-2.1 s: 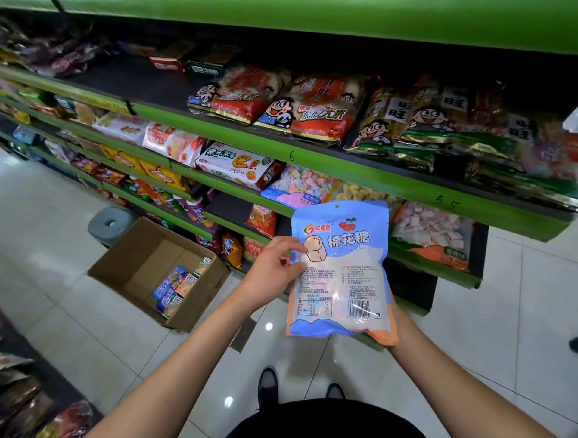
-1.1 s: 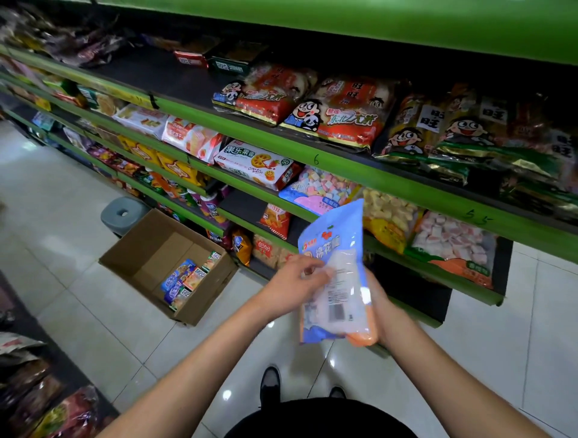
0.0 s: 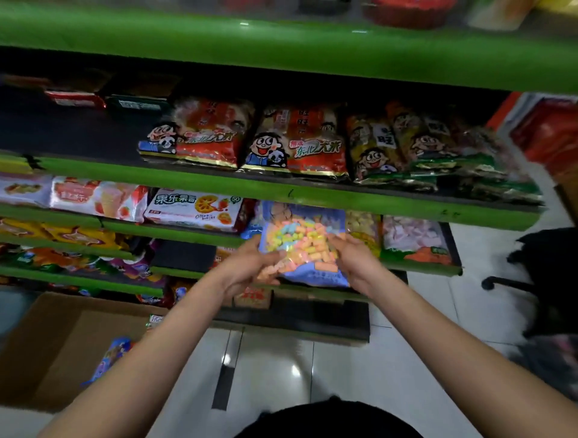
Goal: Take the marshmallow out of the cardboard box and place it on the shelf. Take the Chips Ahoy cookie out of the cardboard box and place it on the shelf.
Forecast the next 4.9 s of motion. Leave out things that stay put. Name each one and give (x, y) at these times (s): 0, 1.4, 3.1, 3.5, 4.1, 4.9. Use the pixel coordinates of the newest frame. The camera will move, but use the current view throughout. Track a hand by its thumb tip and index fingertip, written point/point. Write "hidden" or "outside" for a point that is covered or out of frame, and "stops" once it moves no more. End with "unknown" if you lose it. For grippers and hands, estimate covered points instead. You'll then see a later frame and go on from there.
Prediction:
blue bag of colorful marshmallows: (304, 244) (269, 224) hidden hidden hidden hidden
dark blue Chips Ahoy cookie pack: (117, 377) (117, 377) (106, 365) (133, 373) (130, 370) (115, 356)
dark blue Chips Ahoy cookie pack: hidden hidden (107, 363) (107, 363) (107, 363) (97, 354)
left hand: (286, 253)/(283, 242) (143, 306)/(146, 308) (81, 372)/(74, 373) (112, 382)/(107, 386) (104, 384)/(103, 386) (84, 369)/(87, 374)
right hand: (324, 238)/(317, 238) (199, 295)/(195, 288) (121, 348)/(119, 351) (119, 352)/(121, 352) (113, 356)/(111, 350) (99, 345)/(107, 342)

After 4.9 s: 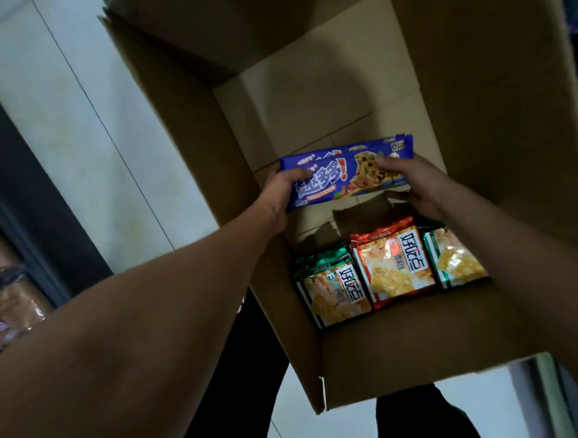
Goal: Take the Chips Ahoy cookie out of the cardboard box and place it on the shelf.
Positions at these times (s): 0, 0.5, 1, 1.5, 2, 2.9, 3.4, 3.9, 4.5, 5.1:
dark blue Chips Ahoy cookie pack: (343, 158) (474, 26) hidden hidden hidden hidden hidden hidden hidden hidden
left hand: (314, 176)/(303, 174) (250, 59)/(242, 34) unknown
right hand: (372, 160)/(375, 158) outside unknown

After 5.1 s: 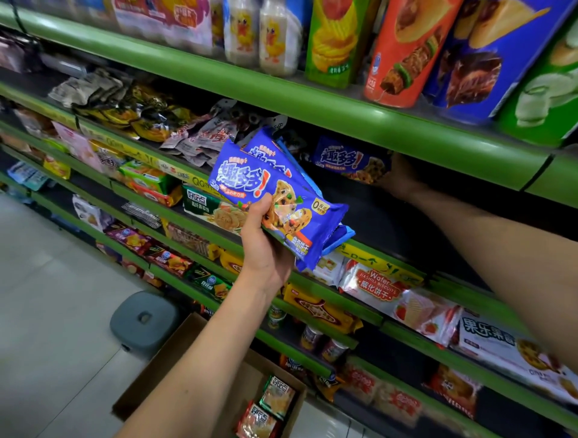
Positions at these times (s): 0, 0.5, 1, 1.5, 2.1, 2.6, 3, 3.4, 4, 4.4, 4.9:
dark blue Chips Ahoy cookie pack: (275, 200) (276, 206) (271, 216) (278, 216) (271, 210) (275, 210) (277, 207) (266, 200) (272, 196) (282, 202) (298, 205)
dark blue Chips Ahoy cookie pack: (291, 179) (293, 186) (292, 198) (299, 196) (292, 190) (294, 189) (295, 186) (283, 177) (285, 176) (291, 180) (295, 242)
light blue Chips Ahoy cookie pack: (308, 183) (308, 187) (305, 194) (313, 194) (306, 187) (309, 189) (308, 186) (298, 178) (298, 173) hidden hidden
dark blue Chips Ahoy cookie pack: (352, 160) (361, 174) (376, 220) (377, 220) (378, 220) (375, 211) (363, 197) (342, 167) (344, 158) (364, 159) (364, 159)
left hand: (274, 196)/(288, 187) (276, 200)/(291, 189) (270, 213)/(287, 197) (279, 212)/(289, 198) (273, 208)/(281, 192) (278, 208)/(287, 195) (278, 205)/(288, 194) (264, 196)/(279, 186) (271, 192)/(283, 183) (285, 201)/(294, 193) (275, 199)/(299, 201)
right hand: (372, 178)/(377, 158) (391, 176)/(391, 165) (409, 221)/(413, 210) (412, 222)/(412, 210) (411, 222)/(412, 211) (406, 219)/(418, 205) (376, 221)/(393, 196) (368, 182)/(380, 163) (353, 177)/(348, 166) (329, 157)/(322, 173) (322, 209)/(334, 221)

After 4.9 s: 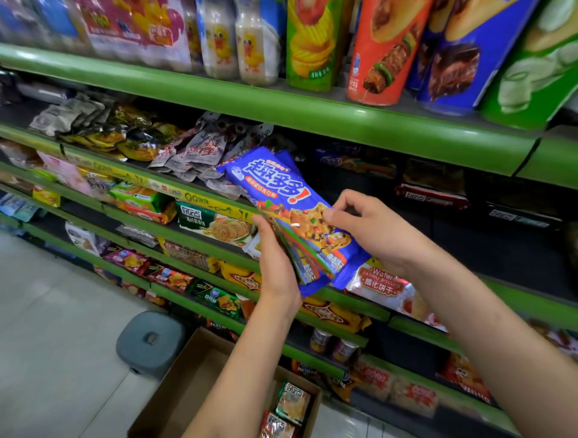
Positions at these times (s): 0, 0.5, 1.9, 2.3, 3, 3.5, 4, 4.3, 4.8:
dark blue Chips Ahoy cookie pack: (294, 212) (319, 213) (327, 222) (329, 222) (344, 188) (335, 188) (328, 169) (325, 166) (388, 165)
dark blue Chips Ahoy cookie pack: (294, 248) (279, 233) (285, 247) (287, 248) (250, 221) (236, 214) (245, 214) (247, 216) (258, 208)
light blue Chips Ahoy cookie pack: hidden hidden (255, 182) (256, 179) (239, 173) (232, 172) (239, 167) (248, 172) (255, 164)
left hand: (270, 209)/(294, 206) (296, 227)/(265, 209) (288, 232)/(259, 220) (288, 231)/(261, 218) (272, 220)/(229, 210) (260, 216)/(216, 206) (265, 214)/(221, 204) (268, 216)/(226, 202) (275, 206)/(226, 197)
right hand: (318, 214)/(332, 225) (343, 214)/(346, 192) (406, 193)/(380, 195) (407, 195)/(383, 196) (403, 189)/(395, 198) (368, 209)/(377, 177) (350, 189)/(335, 168) (350, 187)/(332, 167) (328, 176)/(324, 168)

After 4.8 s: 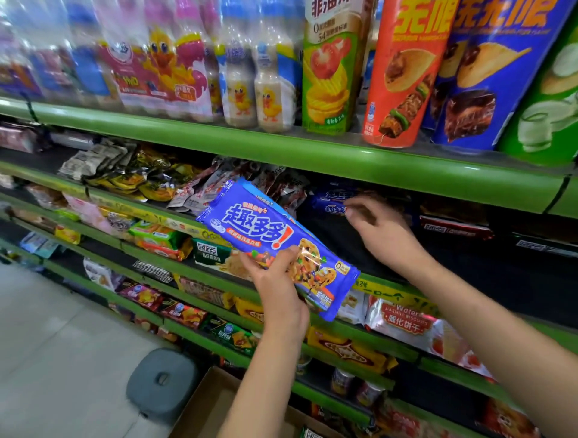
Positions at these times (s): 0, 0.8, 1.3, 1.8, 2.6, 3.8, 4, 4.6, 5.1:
dark blue Chips Ahoy cookie pack: (277, 247) (309, 200) (328, 103) (380, 26) (391, 52) (310, 215) (305, 243) (355, 227) (348, 219)
light blue Chips Ahoy cookie pack: (273, 205) (291, 149) (283, 26) outside outside (198, 205) (205, 224) (218, 242) (261, 237)
left hand: (295, 246)/(244, 237) (310, 205)/(309, 174) (352, 164)/(337, 109) (411, 81)/(378, 28) (409, 109)/(373, 57) (319, 243)/(299, 206) (302, 264)/(291, 233) (247, 254)/(242, 251) (283, 253)/(281, 244)
right hand: (345, 212)/(341, 205) (372, 244)/(373, 170) (409, 155)/(431, 42) (484, 86)/outside (519, 102)/outside (379, 264)/(374, 178) (362, 288)/(364, 215) (380, 254)/(393, 219) (364, 236)/(349, 220)

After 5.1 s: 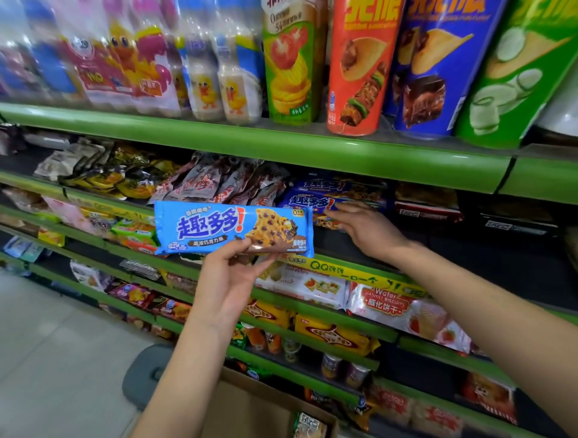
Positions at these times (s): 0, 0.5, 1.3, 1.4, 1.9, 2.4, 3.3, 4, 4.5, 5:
light blue Chips Ahoy cookie pack: (235, 229) (291, 230) (336, 229) (333, 229) (334, 231) (332, 231) (334, 232) (323, 231) (327, 230) (332, 231)
left hand: (257, 243)/(256, 235) (296, 242)/(310, 238) (266, 223)/(273, 227) (264, 224)/(272, 228) (263, 222)/(270, 226) (261, 221)/(268, 223) (264, 219)/(265, 218) (277, 225)/(273, 210) (274, 231)/(274, 220) (303, 213)/(304, 205)
right hand: (341, 223)/(326, 209) (350, 223)/(341, 222) (400, 215)/(387, 216) (398, 217)/(385, 219) (398, 221)/(387, 220) (397, 222)/(385, 221) (395, 226)/(386, 223) (357, 252)/(356, 235) (365, 257)/(349, 240) (358, 254)/(346, 242)

